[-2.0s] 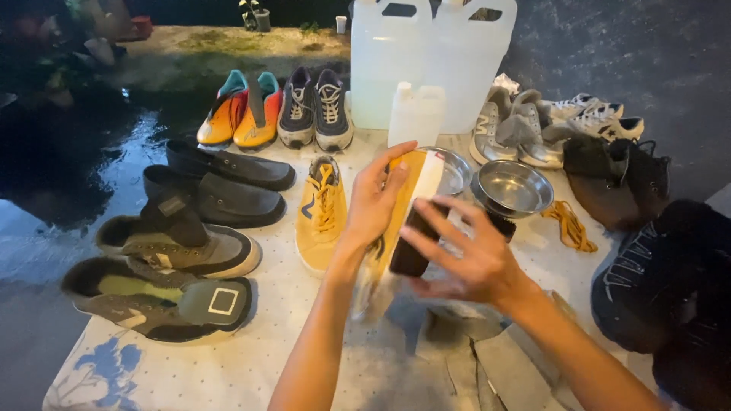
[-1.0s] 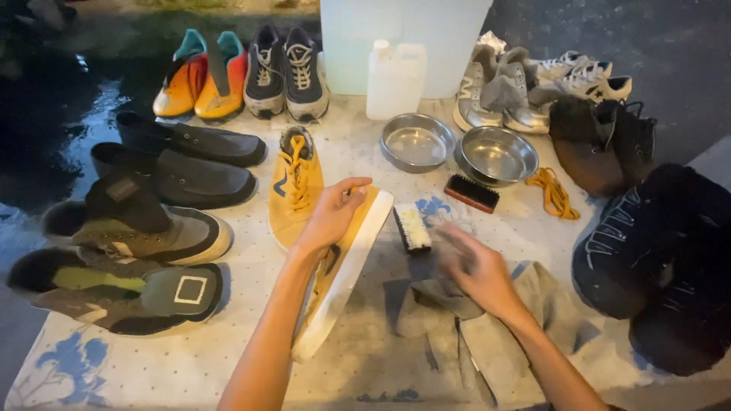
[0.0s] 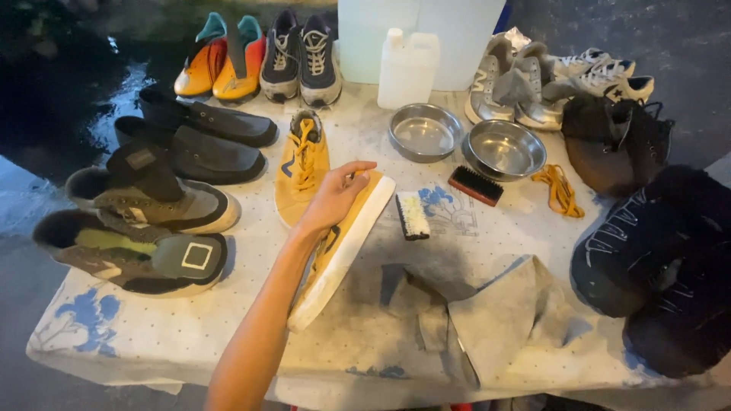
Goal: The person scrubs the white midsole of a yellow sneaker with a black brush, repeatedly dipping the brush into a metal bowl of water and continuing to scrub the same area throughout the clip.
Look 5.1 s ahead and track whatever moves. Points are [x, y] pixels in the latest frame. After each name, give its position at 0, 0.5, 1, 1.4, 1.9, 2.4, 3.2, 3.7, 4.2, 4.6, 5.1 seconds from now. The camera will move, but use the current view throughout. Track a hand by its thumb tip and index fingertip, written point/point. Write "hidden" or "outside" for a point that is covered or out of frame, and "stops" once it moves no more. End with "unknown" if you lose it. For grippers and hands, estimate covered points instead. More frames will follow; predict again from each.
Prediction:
yellow sneaker without laces: [343, 249] [342, 250] [342, 250] [336, 243] [355, 175] [355, 163] [350, 171] [355, 174] [355, 175] [359, 177] [363, 182]
black brush with white bristles: [412, 216] [412, 216] [412, 216] [421, 209] [437, 142] [382, 133] [411, 115] [424, 102] [419, 111] [428, 98] [427, 100]
left hand: [367, 175]/[376, 163] [367, 175]/[378, 162] [365, 179]/[375, 167] [361, 179]/[371, 163] [338, 112]/[341, 82] [350, 108]/[353, 79] [353, 125]/[364, 107] [365, 131]/[372, 102] [363, 131]/[369, 103] [365, 132]/[371, 104] [370, 143]/[366, 106]
right hand: [666, 288]/[699, 254] [506, 202]/[531, 192] [434, 207]/[464, 182] [416, 226]/[443, 175] [450, 129]/[465, 100] [367, 149]/[393, 96] [395, 159]/[422, 85] [410, 132]/[434, 70] [404, 148]/[430, 79] [413, 124]/[446, 67] [419, 116]/[438, 76]

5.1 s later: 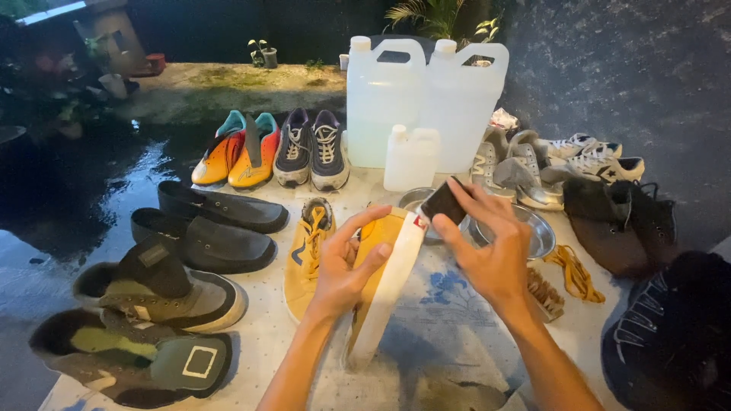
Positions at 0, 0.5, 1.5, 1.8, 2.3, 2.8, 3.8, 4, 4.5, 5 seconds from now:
yellow sneaker without laces: [384, 285] [383, 283] [381, 284] [383, 284] [377, 285] [375, 282] [374, 279] [371, 278] [377, 285] [381, 286]
black brush with white bristles: [443, 204] [442, 203] [439, 212] [437, 195] [434, 201] [422, 223] [406, 258] [404, 267] [434, 227] [436, 207]
left hand: [390, 248]/[384, 209] [389, 244]/[381, 204] [397, 242]/[389, 197] [392, 241]/[392, 201] [390, 237]/[392, 199] [385, 231]/[388, 198] [371, 222]/[385, 196] [374, 227]/[382, 196] [394, 237]/[396, 203] [395, 241]/[395, 201]
right hand: [438, 222]/[453, 184] [433, 228]/[452, 181] [432, 249]/[439, 191] [425, 231]/[431, 171] [415, 246]/[422, 177] [401, 259]/[414, 193] [389, 287]/[398, 242] [390, 301]/[396, 259] [425, 264]/[433, 197] [432, 235]/[430, 177]

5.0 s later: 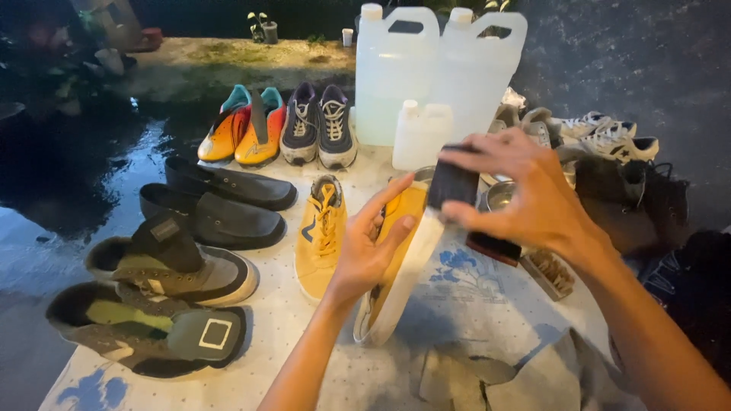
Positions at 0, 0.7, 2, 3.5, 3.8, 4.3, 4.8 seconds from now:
yellow sneaker without laces: [397, 263] [392, 258] [387, 255] stops
black brush with white bristles: [453, 183] [451, 192] [426, 238] [415, 255] [403, 288] [430, 237] [447, 184]
left hand: [413, 217]/[411, 177] [398, 209]/[397, 171] [389, 204]/[389, 169] [390, 201]/[390, 168] [388, 200]/[390, 166] [387, 200]/[389, 166] [391, 206]/[394, 172]
right hand: [450, 212]/[448, 153] [441, 231]/[458, 162] [407, 272]/[420, 226] [388, 279]/[415, 237] [385, 328]/[396, 274] [407, 276]/[433, 223] [445, 208]/[449, 155]

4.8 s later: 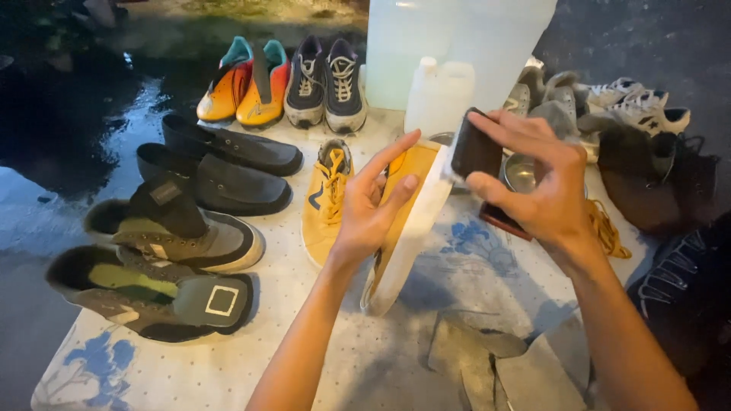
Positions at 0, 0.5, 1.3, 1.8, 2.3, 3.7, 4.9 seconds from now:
yellow sneaker without laces: [408, 224] [408, 229] [393, 297] [392, 296] [393, 298] [384, 296] [386, 303]
black brush with white bristles: [476, 150] [449, 215] [432, 276] [425, 285] [423, 282] [429, 262] [437, 249]
left hand: [413, 173]/[415, 135] [421, 168]/[418, 132] [432, 214]/[433, 195] [434, 220]/[437, 203] stops
right hand: [473, 177]/[480, 116] [429, 249]/[451, 200] [423, 314]/[429, 262] [412, 321]/[426, 266] [413, 317]/[421, 264] [416, 298]/[423, 249] [425, 277]/[429, 233]

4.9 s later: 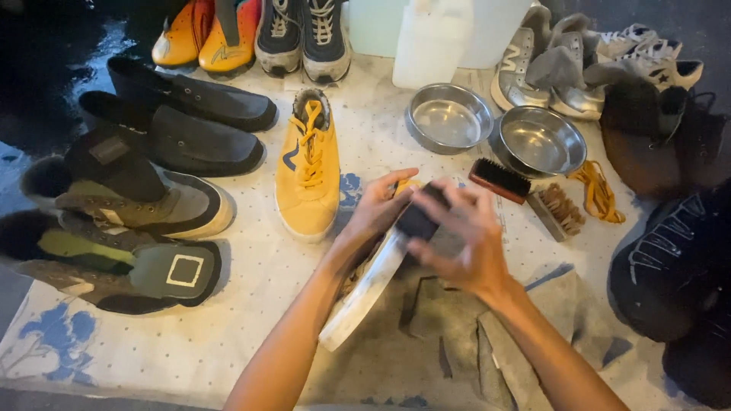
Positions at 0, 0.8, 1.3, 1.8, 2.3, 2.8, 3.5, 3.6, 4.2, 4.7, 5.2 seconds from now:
yellow sneaker without laces: [368, 271] [375, 270] [372, 269] [371, 266] [370, 269] [365, 261] [370, 263] [367, 263] [366, 264] [373, 262] [379, 223]
black brush with white bristles: [421, 215] [441, 199] [436, 204] [421, 234] [424, 225] [449, 193] [448, 192] [442, 203] [448, 194] [468, 193] [521, 198]
left hand: [416, 187]/[420, 166] [420, 189]/[421, 169] [417, 188]/[419, 169] [412, 188]/[416, 168] [417, 189]/[419, 169] [410, 184]/[411, 168] [407, 183]/[408, 168] [408, 183]/[410, 168] [403, 181]/[406, 166] [410, 181]/[416, 160] [379, 171]/[380, 117]
right hand: [408, 245]/[414, 198] [425, 226]/[436, 185] [420, 229]/[435, 187] [410, 271]/[413, 217] [413, 257]/[423, 205] [431, 217]/[447, 174] [441, 206]/[450, 175] [433, 227]/[441, 188] [437, 214]/[446, 181] [478, 191]/[460, 191] [565, 246]/[522, 166]

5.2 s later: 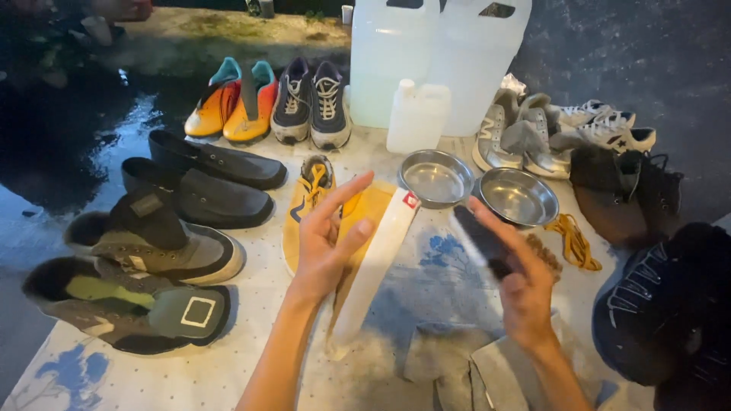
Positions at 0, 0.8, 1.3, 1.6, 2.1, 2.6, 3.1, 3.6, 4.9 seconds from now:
yellow sneaker without laces: [370, 263] [371, 275] [371, 280] [371, 281] [371, 276] [369, 282] [366, 286] [367, 286] [364, 273]
black brush with white bristles: [482, 241] [432, 210] [430, 209] [431, 201] [433, 191] [424, 208] [422, 218] [423, 220] [435, 212]
left hand: [369, 220]/[370, 179] [384, 238]/[382, 197] [379, 246]/[376, 200] [373, 252]/[377, 204] [369, 250]/[372, 201] [370, 249]/[369, 201] [374, 251]/[373, 205] [377, 251]/[372, 206] [355, 253]/[355, 206]
right hand: [516, 278]/[483, 216] [426, 244]/[423, 183] [422, 245]/[421, 182] [435, 235]/[415, 177] [433, 216]/[421, 164] [422, 255]/[405, 187] [410, 267]/[402, 200] [406, 278]/[399, 205] [422, 243]/[440, 189]

